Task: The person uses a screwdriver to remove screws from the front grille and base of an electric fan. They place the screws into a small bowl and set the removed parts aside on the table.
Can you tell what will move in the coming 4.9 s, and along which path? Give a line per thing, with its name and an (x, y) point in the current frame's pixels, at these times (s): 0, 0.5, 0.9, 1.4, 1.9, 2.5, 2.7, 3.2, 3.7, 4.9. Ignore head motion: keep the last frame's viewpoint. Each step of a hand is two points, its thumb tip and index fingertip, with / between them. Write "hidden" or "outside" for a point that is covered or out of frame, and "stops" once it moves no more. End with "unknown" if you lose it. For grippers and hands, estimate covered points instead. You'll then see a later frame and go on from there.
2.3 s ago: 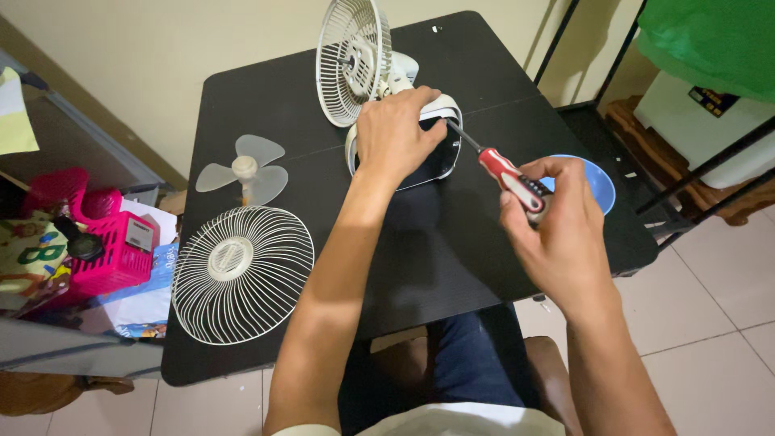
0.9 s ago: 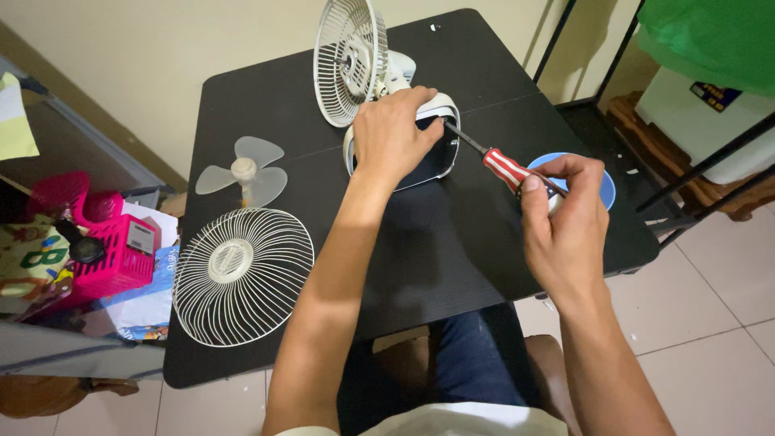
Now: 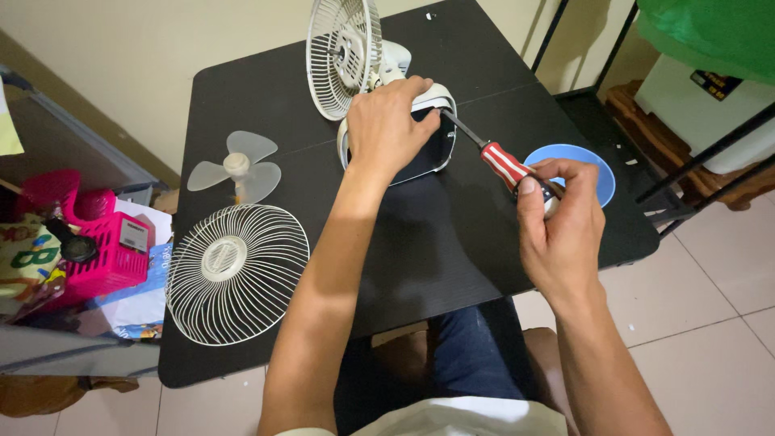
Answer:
screwdriver with stars-and-stripes handle: (503, 163) (497, 169) (487, 168) (486, 166) (490, 156) (474, 227) (471, 217) (465, 221) (452, 244) (452, 244)
left hand: (435, 111)/(428, 85) (436, 110)/(428, 84) (436, 110)/(427, 85) (435, 111)/(425, 85) (433, 109)/(423, 82) (434, 131)/(428, 88) (439, 196)/(440, 163) (436, 259)/(433, 234) (437, 277)/(429, 244) (404, 221)/(398, 207)
right hand: (529, 178)/(547, 171) (504, 198)/(524, 181) (500, 208)/(512, 192) (503, 181)/(519, 170) (529, 155)/(541, 151) (485, 246)/(490, 232) (476, 253)/(480, 232) (471, 258)/(482, 225) (569, 198)/(558, 183) (447, 202)/(447, 198)

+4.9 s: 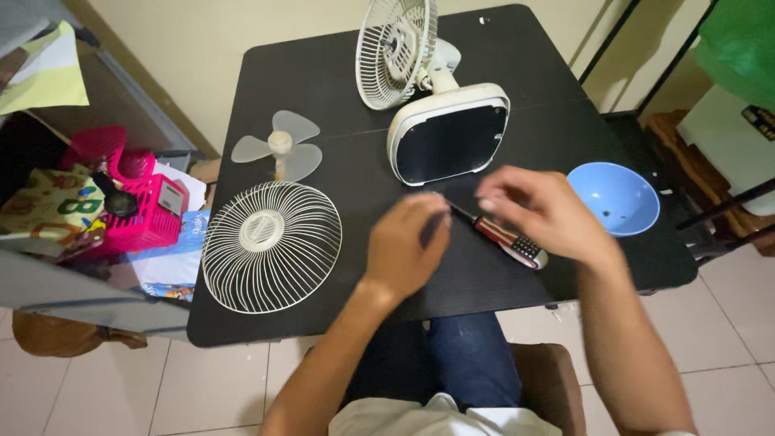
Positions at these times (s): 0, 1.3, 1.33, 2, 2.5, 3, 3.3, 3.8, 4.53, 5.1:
screwdriver with stars-and-stripes handle: (494, 233) (494, 233) (494, 233) (494, 233) (494, 233) (493, 226) (505, 231) (484, 143) (470, 139) (466, 132)
white electric fan body: (441, 85) (442, 85) (442, 86) (442, 88) (444, 82) (445, 80) (443, 72) (441, 65) stops
small metal screw: hidden (427, 136) (427, 137) hidden hidden (433, 117) (420, 96) (416, 77) stops
left hand: (446, 215)/(442, 200) (418, 132)/(403, 98) (418, 132)/(403, 97) (424, 130)/(411, 94) (425, 125)/(411, 93) (426, 120)/(411, 90) (416, 101)/(401, 72) (411, 85)/(395, 57) stops
right hand: (490, 202)/(491, 199) (435, 126)/(433, 119) (435, 125)/(433, 118) (436, 121)/(443, 118) (435, 122)/(438, 117) (509, 255)/(531, 220) (531, 261)/(542, 231) (502, 188)/(526, 159) (496, 181)/(517, 152) (521, 186)/(500, 152)

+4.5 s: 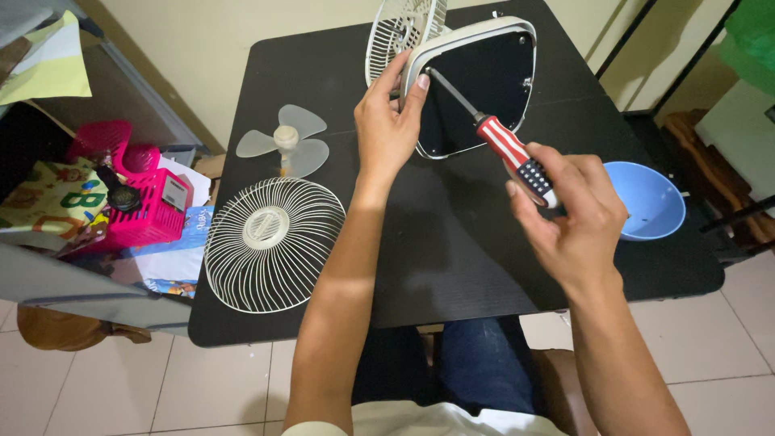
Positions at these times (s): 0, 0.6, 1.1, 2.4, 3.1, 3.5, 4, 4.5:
screwdriver with stars-and-stripes handle: (500, 140) (504, 133) (491, 138) (507, 129) (500, 115) (500, 113) (501, 110) (492, 113)
small metal screw: (427, 70) (430, 70) (428, 70) (430, 73) hidden hidden hidden (415, 80)
right hand: (513, 183)/(537, 152) (540, 187)/(519, 152) (522, 191)/(490, 176) (552, 176)/(520, 150) (536, 150)/(578, 115) (548, 139)/(586, 102) (550, 139)/(590, 97) (527, 147)/(568, 93)

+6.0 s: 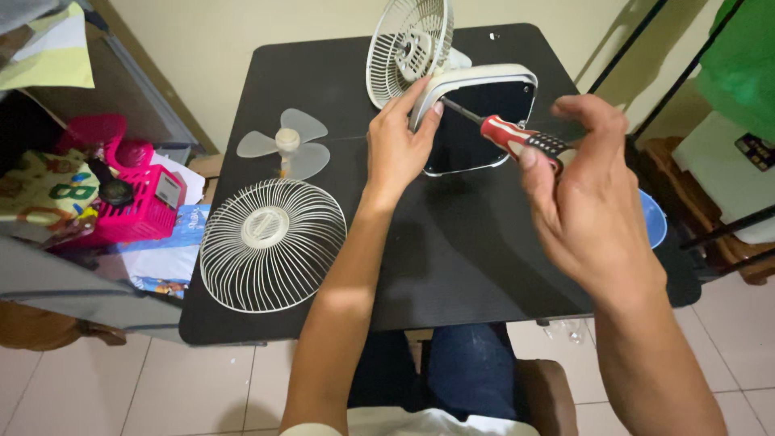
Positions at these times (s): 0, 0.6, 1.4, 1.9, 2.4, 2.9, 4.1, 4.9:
screwdriver with stars-and-stripes handle: (505, 134) (499, 131) (502, 135) (495, 138) (500, 141) (502, 153) (507, 167) (493, 173)
left hand: (438, 104)/(425, 73) (440, 100)/(427, 70) (440, 99)/(428, 69) (443, 100)/(432, 71) (443, 104)/(432, 73) (442, 107)/(432, 77) (446, 120)/(437, 88) (444, 119)/(436, 87)
right hand: (536, 162)/(580, 109) (531, 166)/(562, 119) (526, 173)/(568, 123) (508, 183)/(537, 141) (517, 176)/(547, 151) (516, 199)/(549, 168) (525, 206)/(551, 173) (502, 215)/(529, 184)

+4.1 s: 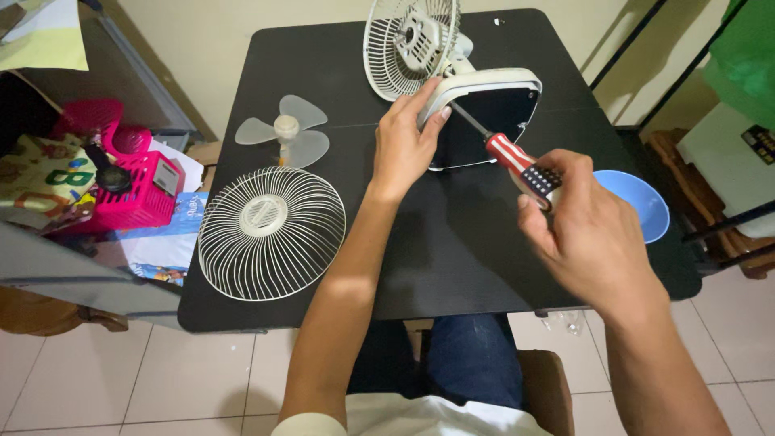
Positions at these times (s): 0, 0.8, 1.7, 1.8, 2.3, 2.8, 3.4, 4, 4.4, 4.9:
screwdriver with stars-and-stripes handle: (507, 155) (493, 161) (496, 162) (496, 162) (495, 161) (497, 160) (494, 156) (499, 226) (486, 230) (491, 227)
white electric fan body: (460, 74) (460, 71) (460, 71) (460, 70) (459, 68) (460, 69) (459, 69) (461, 69) (461, 70) (474, 66)
left hand: (446, 108)/(436, 74) (444, 107)/(435, 74) (444, 110)/(435, 77) (443, 110)/(435, 78) (443, 110)/(433, 78) (443, 110)/(432, 78) (440, 112)/(430, 80) (437, 110)/(427, 79) (436, 109)/(425, 80) (431, 120)/(412, 83)
right hand: (525, 196)/(553, 161) (501, 204)/(529, 173) (505, 209)/(534, 170) (506, 204)/(534, 171) (502, 202)/(527, 169) (509, 195)/(531, 170) (509, 184)/(531, 166) (528, 247)/(526, 225) (512, 263)/(511, 229) (530, 252)/(537, 222)

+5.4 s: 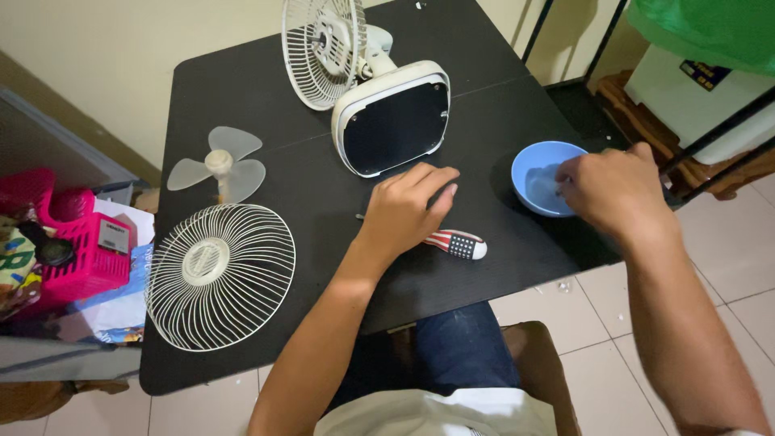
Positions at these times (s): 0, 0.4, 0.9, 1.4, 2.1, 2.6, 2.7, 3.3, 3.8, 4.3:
small metal screw: hidden hidden hidden (399, 166) (386, 166) (388, 167) (389, 166) (383, 160) (376, 155) (375, 153)
left hand: (452, 187)/(454, 172) (411, 182)/(395, 183) (365, 166)/(340, 147) (360, 144)/(344, 128) (372, 137)/(361, 131) (374, 137)/(362, 131) (374, 137)/(363, 130) (369, 134)/(358, 127) (358, 130)/(350, 125) (365, 134)/(342, 108)
right hand: (572, 190)/(565, 186) (564, 190)/(555, 194) (422, 183)/(421, 181) (403, 163)/(399, 161) (395, 166)/(391, 157) (394, 166)/(390, 158) (394, 163)/(391, 156) (389, 158)/(397, 149) (383, 154)/(384, 147) (381, 152)/(387, 146)

